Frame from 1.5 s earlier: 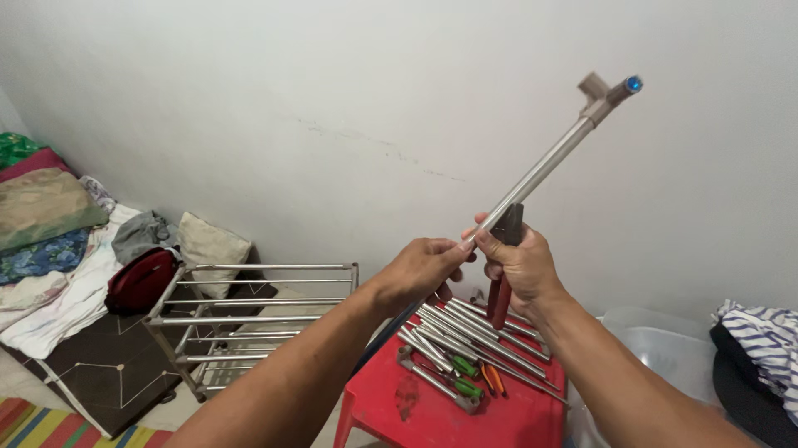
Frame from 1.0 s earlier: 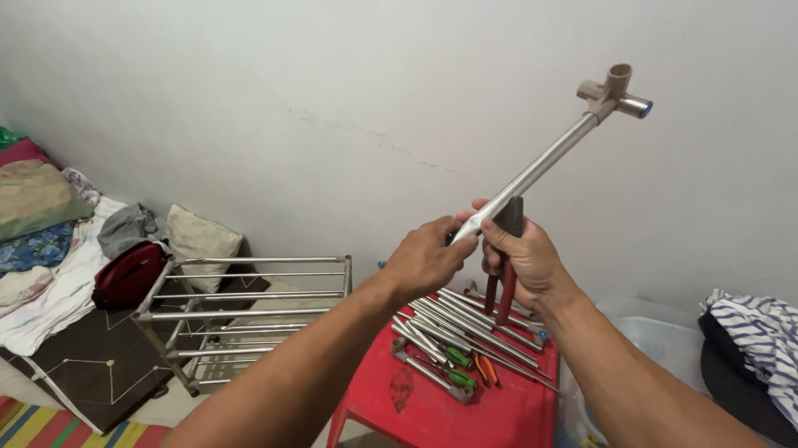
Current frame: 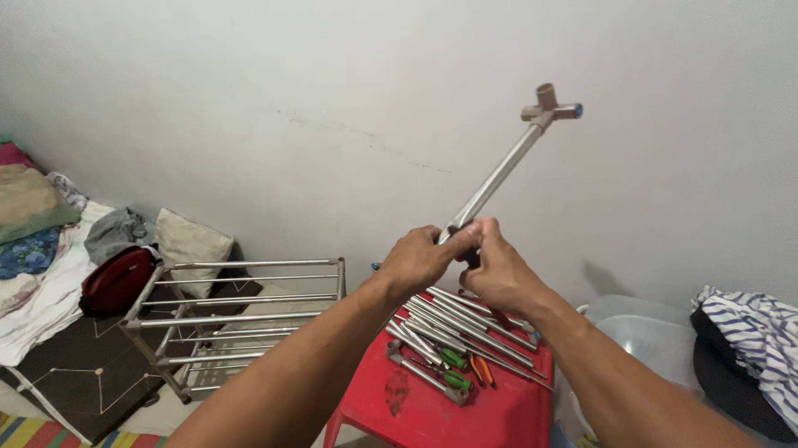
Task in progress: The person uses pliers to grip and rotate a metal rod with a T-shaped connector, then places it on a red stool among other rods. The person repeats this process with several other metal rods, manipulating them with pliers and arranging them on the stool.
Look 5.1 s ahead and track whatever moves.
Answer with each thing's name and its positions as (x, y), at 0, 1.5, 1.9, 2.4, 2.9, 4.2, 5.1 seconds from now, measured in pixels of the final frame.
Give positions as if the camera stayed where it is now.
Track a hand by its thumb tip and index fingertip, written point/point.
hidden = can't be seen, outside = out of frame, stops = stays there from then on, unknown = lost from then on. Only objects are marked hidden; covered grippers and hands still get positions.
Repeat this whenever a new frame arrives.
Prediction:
metal rod with T-shaped connectors: (449, 233) (415, 230) (413, 241) (414, 246) (417, 248) (432, 242) (408, 233)
red-handled pliers: (478, 264) (450, 267) (450, 273) (449, 282) (447, 283) (459, 252) (464, 275)
left hand: (473, 232)/(451, 259) (416, 228)/(419, 246) (420, 244)/(420, 255) (423, 248)/(418, 263) (421, 249)/(416, 271) (423, 235)/(428, 263) (410, 233)/(394, 245)
right hand: (468, 273)/(472, 234) (454, 308)/(437, 282) (452, 306)/(426, 284) (458, 313)/(429, 296) (459, 315)/(418, 298) (452, 230)/(440, 242) (459, 312)/(433, 269)

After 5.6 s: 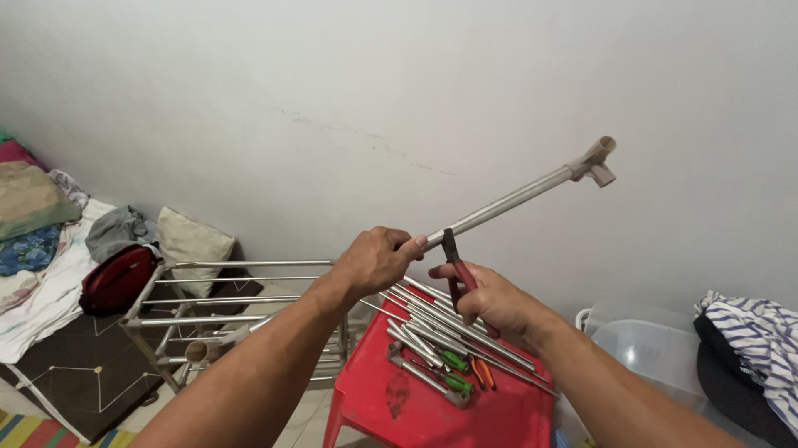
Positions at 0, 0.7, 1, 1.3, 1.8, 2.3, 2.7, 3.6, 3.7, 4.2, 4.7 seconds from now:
left hand: (423, 237)/(415, 253) (420, 239)/(421, 254) (426, 239)/(418, 262) (438, 242)/(425, 264) (432, 246)/(405, 262) (436, 249)/(419, 260) (437, 250)/(425, 266) (418, 235)/(422, 259) (421, 238)/(423, 263) (429, 242)/(422, 270) (433, 248)/(418, 269)
right hand: (466, 317)/(435, 275) (471, 315)/(438, 284) (471, 317)/(433, 290) (464, 321)/(430, 297) (472, 323)/(441, 305) (467, 325)/(434, 307) (452, 320)/(431, 303) (468, 324)/(432, 280) (466, 322)/(432, 281) (467, 322)/(429, 292) (473, 326)/(429, 296)

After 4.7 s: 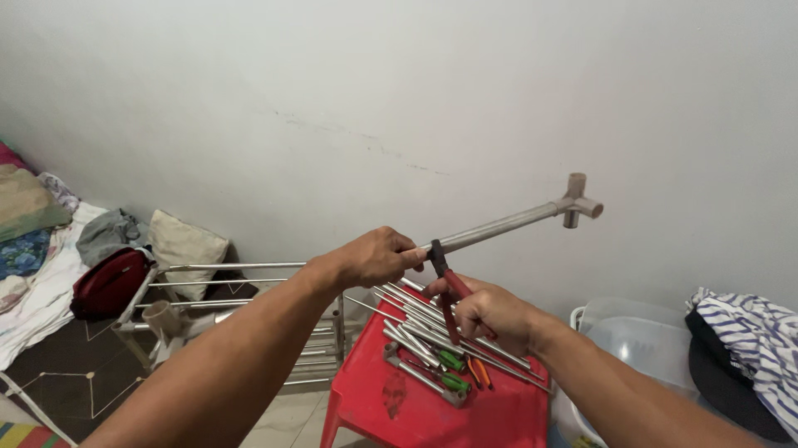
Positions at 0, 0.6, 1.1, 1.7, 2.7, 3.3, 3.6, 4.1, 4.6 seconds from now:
red-handled pliers: (451, 287) (451, 288) (450, 291) (449, 294) (457, 290) (457, 290) (459, 288) (469, 282) (470, 281)
left hand: (428, 250)/(414, 271) (429, 247)/(414, 263) (428, 255)/(409, 265) (424, 258)/(411, 271) (419, 260)/(416, 247) (425, 247)/(407, 249) (414, 260)/(409, 246) (396, 272)/(408, 244) (396, 268)/(389, 260)
right hand: (469, 328)/(425, 298) (464, 333)/(427, 300) (463, 335)/(428, 302) (464, 335)/(430, 307) (473, 335)/(433, 294) (469, 333)/(430, 295) (469, 330)/(426, 293) (476, 324)/(440, 282) (479, 323)/(444, 285)

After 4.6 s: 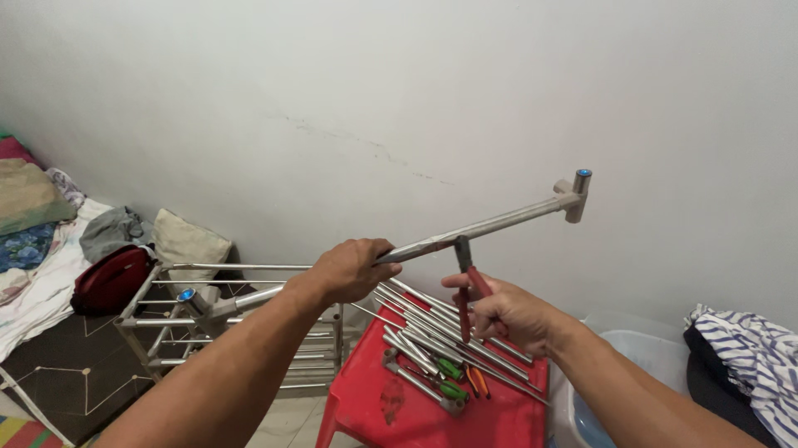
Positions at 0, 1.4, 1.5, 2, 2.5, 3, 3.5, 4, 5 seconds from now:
metal rod with T-shaped connectors: (415, 249) (421, 256) (423, 256) (423, 256) (429, 251) (424, 249) (432, 249) (441, 247) (440, 256)
red-handled pliers: (471, 284) (462, 291) (461, 291) (464, 291) (467, 287) (478, 299) (478, 286) (476, 286) (476, 295)
left hand: (400, 268)/(392, 260) (414, 271)/(404, 265) (416, 270)/(407, 264) (416, 272)/(410, 261) (422, 268)/(420, 251) (420, 265)/(404, 260) (427, 258)/(416, 246) (451, 251)/(438, 245) (456, 258)/(441, 263)
right hand: (480, 325)/(446, 287) (469, 325)/(437, 299) (471, 330)/(440, 300) (476, 329)/(444, 301) (476, 329)/(438, 300) (486, 337)/(451, 307) (484, 325)/(450, 286) (482, 328)/(451, 289) (485, 337)/(452, 309)

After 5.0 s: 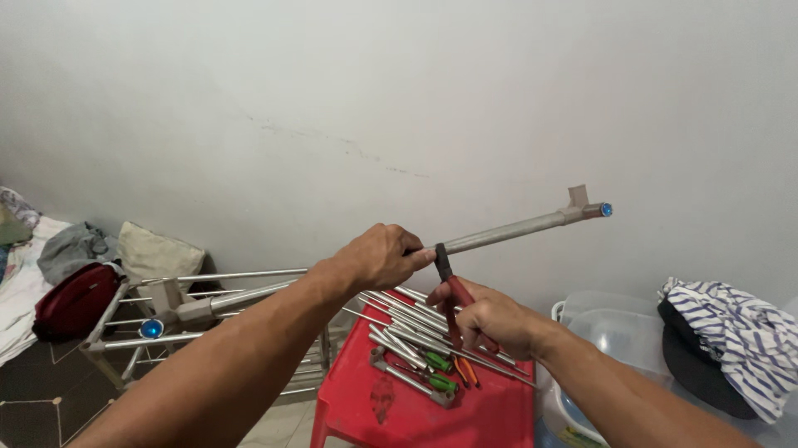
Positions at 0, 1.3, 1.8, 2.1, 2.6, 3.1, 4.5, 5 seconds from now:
left hand: (433, 254)/(418, 261) (420, 247)/(409, 244) (426, 258)/(419, 247) (427, 259)/(422, 248) (424, 267)/(421, 255) (422, 269)/(416, 263) (423, 274)/(418, 257) (418, 269)/(416, 260)

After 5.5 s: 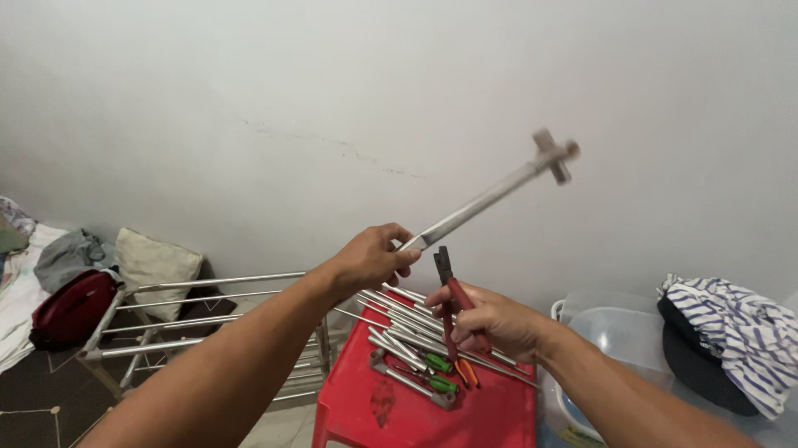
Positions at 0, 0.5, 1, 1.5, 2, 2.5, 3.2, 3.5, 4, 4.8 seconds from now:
metal rod with T-shaped connectors: (409, 246) (402, 244) (406, 246) (415, 249) (420, 254) (421, 261) (419, 264) (387, 217) (385, 206) (392, 221)
red-handled pliers: (454, 295) (459, 280) (459, 282) (455, 283) (455, 286) (458, 296) (452, 298) (467, 267) (448, 255) (442, 254)
left hand: (419, 252)/(413, 245) (409, 239)/(409, 243) (406, 231)/(417, 252) (421, 245)/(426, 254) (428, 254)/(424, 261) (429, 262)/(419, 277) (424, 261)/(418, 271) (382, 198)/(406, 207) (363, 188)/(383, 178) (389, 221)/(400, 220)
right hand: (460, 334)/(429, 307) (461, 313)/(439, 303) (472, 327)/(436, 294) (465, 331)/(429, 287) (466, 325)/(425, 299) (471, 333)/(439, 311) (470, 333)/(430, 309) (470, 299)/(449, 286) (422, 269)/(431, 265) (422, 258)/(428, 261)

